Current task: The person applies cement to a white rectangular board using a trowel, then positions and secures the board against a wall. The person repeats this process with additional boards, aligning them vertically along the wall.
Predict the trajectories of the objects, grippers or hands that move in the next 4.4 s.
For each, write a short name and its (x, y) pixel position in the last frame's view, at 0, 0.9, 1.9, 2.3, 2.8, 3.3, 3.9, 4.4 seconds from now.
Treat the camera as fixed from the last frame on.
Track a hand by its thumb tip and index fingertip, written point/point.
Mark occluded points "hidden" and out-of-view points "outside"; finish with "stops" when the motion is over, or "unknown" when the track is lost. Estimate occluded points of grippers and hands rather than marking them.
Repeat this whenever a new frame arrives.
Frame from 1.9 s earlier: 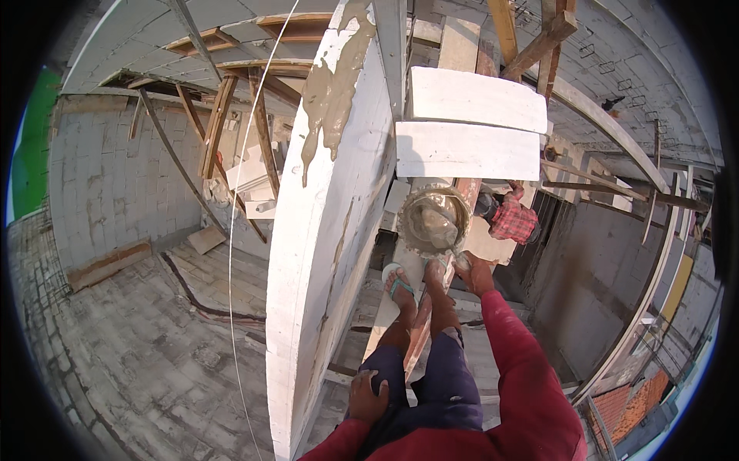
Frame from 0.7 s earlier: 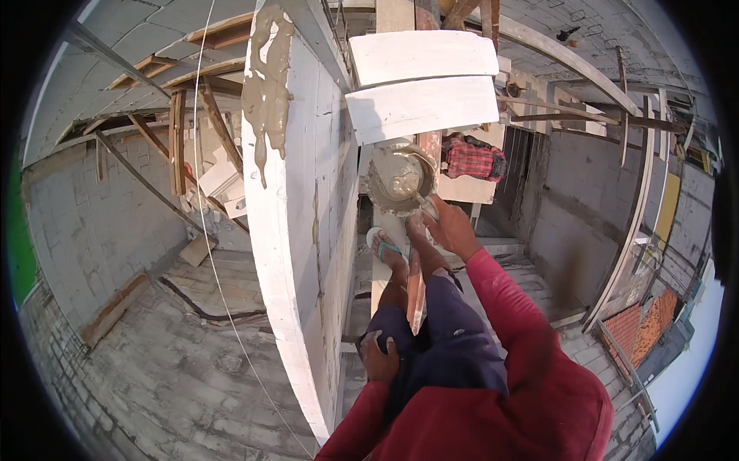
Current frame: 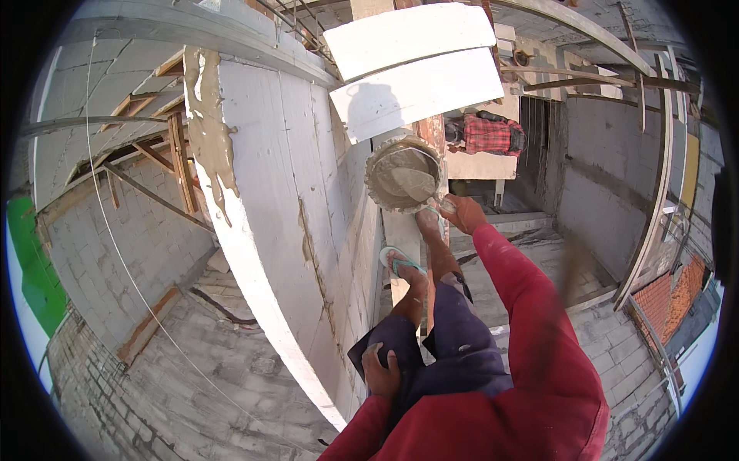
mortar trowel with wooden handle: (423, 190) (291, 150) (424, 193) (290, 209) (324, 190) (279, 225) (293, 151) (306, 173)
left hand: (393, 354)/(381, 345) (388, 369)/(379, 362) (390, 365)/(380, 358) (392, 365)/(381, 357) (397, 368)/(386, 360) (401, 364)/(391, 357) (400, 364)/(390, 357) (393, 367)/(383, 360)
right hand: (439, 213)/(444, 197) (338, 165)/(325, 150) (439, 209)/(441, 195) (371, 214)/(361, 189) (344, 212)/(338, 194) (345, 183)/(300, 188) (314, 195)/(317, 171) (341, 218)/(348, 202)

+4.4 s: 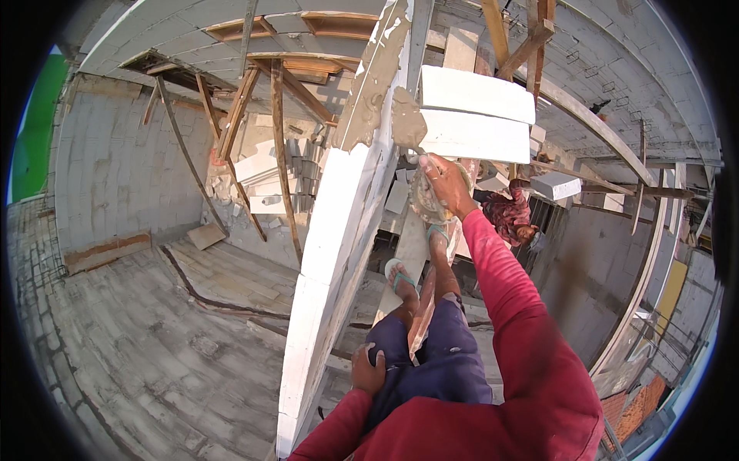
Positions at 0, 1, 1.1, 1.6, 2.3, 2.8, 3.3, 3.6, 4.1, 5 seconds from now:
mortar trowel with wooden handle: (409, 127) (452, 201) (445, 200) (439, 209) (376, 232) (446, 202) (437, 212) (428, 223) (352, 211) (339, 164)
left hand: (382, 354)/(372, 346) (373, 363)/(362, 357) (372, 363)/(361, 356) (374, 355)/(366, 345) (368, 363)/(360, 354) (365, 363)/(356, 354) (367, 357)/(358, 349) (366, 359)/(357, 349) (339, 378)/(331, 371) (350, 382)/(343, 376)
right hand: (423, 164)/(421, 165) (452, 215)/(457, 215) (442, 211)/(446, 213) (452, 236)/(453, 227) (395, 261)/(397, 244) (445, 220)/(450, 219) (444, 230)/(446, 232) (439, 254)/(437, 252) (365, 254)/(373, 241) (354, 180)/(370, 176)

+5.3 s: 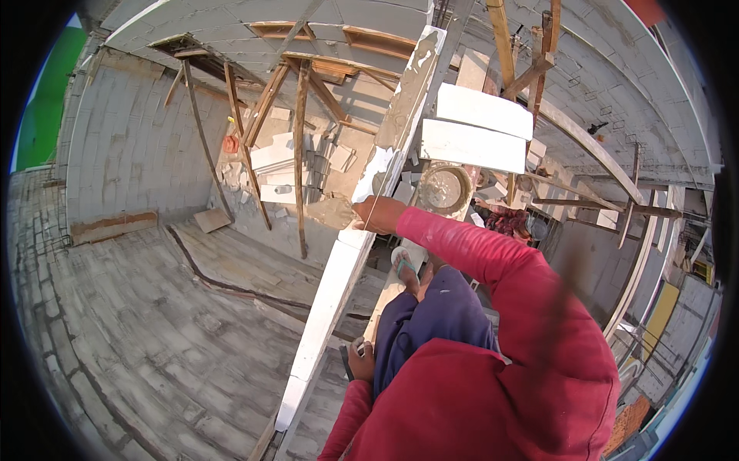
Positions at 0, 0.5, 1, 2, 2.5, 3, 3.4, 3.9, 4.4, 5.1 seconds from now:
mortar trowel with wooden handle: (335, 212) (419, 130) (389, 187) (392, 207) (396, 132) (431, 69) (422, 49) (401, 51) (408, 63) (448, 205)
left hand: (367, 343)/(361, 339) (373, 340)/(368, 336) (376, 341)/(371, 339) (358, 349)/(354, 345) (377, 344)/(373, 342) (393, 327)/(388, 327) (390, 326)/(385, 326) (389, 329)/(385, 328) (388, 330)/(384, 330) (355, 342)/(352, 338)
right hand: (359, 223)/(361, 210) (429, 138)/(439, 145) (400, 202)/(408, 198) (401, 225)/(408, 217) (428, 134)/(433, 130) (445, 90)/(452, 84) (410, 57)/(408, 63) (387, 62)/(388, 64) (421, 85)/(421, 88) (444, 217)/(445, 216)

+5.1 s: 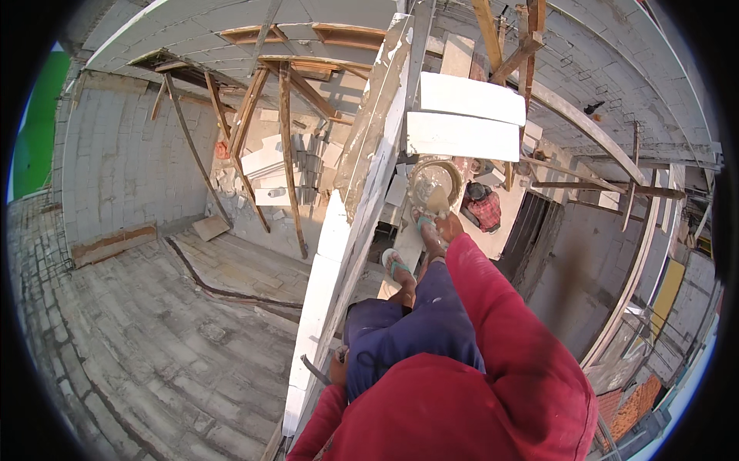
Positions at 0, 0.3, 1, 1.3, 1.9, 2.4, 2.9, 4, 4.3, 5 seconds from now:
mortar trowel with wooden handle: (438, 203) (435, 196) (440, 192) (431, 202) (371, 189) (372, 179) (406, 159) (437, 201) stops
left hand: (349, 350)/(346, 346) (345, 342)/(343, 338) (344, 350)/(339, 350) (347, 352)/(343, 352) (359, 344)/(355, 342) (365, 343)/(361, 340) (375, 337)/(371, 336) (405, 176)/(399, 178) (402, 142)/(394, 147) (405, 130)/(399, 134)
right hand: (434, 216)/(435, 214) (430, 223)/(439, 214) (440, 201)/(445, 205) (441, 218)/(446, 212) (425, 205)/(415, 191) (420, 191)/(410, 180) (443, 188)/(439, 171) (479, 187)/(486, 188) (498, 160)/(494, 165) (496, 137)/(510, 150)

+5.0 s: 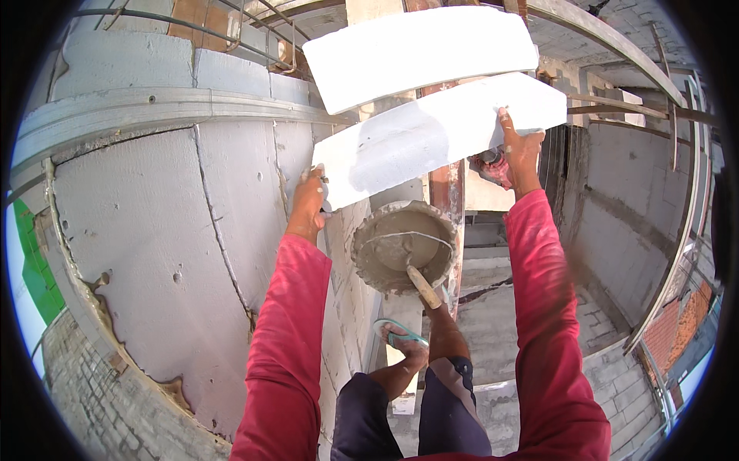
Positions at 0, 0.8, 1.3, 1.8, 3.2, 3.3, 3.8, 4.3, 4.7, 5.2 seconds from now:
white rectangular concrete block: (436, 134) (434, 134) (518, 221) hidden hidden hidden hidden hidden hidden hidden
left hand: (318, 167)/(319, 170) (365, 180)/(356, 140) (403, 231)/(420, 183) unknown
right hand: (497, 113)/(528, 125) (500, 123)/(482, 98) (582, 222)/(590, 179) unknown

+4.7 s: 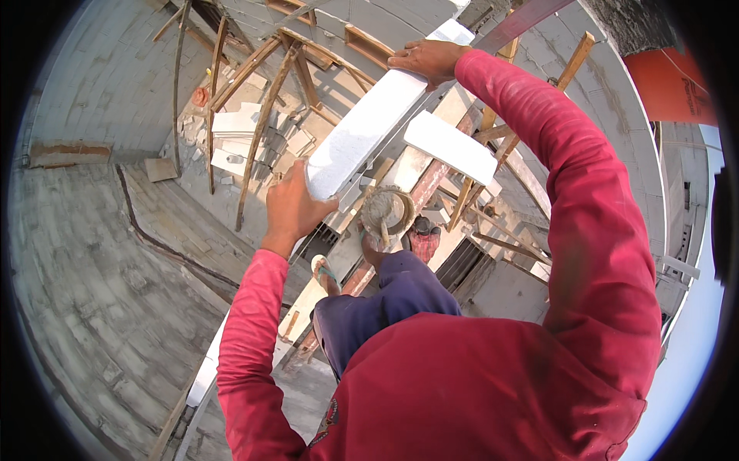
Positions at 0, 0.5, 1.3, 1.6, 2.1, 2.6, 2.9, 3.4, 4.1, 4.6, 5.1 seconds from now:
white rectangular concrete block: (374, 115) (376, 118) (387, 110) (370, 112) (383, 105) (349, 102) (360, 108) (378, 113) stops
left hand: (334, 200)/(304, 166) (335, 197)/(306, 168) (331, 188)/(303, 162) (322, 189)/(294, 160) (311, 189)/(286, 162) (299, 199)/(268, 169) (313, 196)/(282, 167) (318, 200)/(296, 180) (315, 211)/(291, 188) (323, 199)/(302, 186) (324, 200)/(302, 184)
right hand: (430, 83)/(395, 65) (429, 77)/(398, 52) (489, 62)/(484, 62) (453, 45)/(452, 53) (444, 39)/(447, 52) (467, 81)/(465, 87) (467, 101)/(466, 102) (449, 119)/(445, 120) (480, 49)/(466, 54) stops

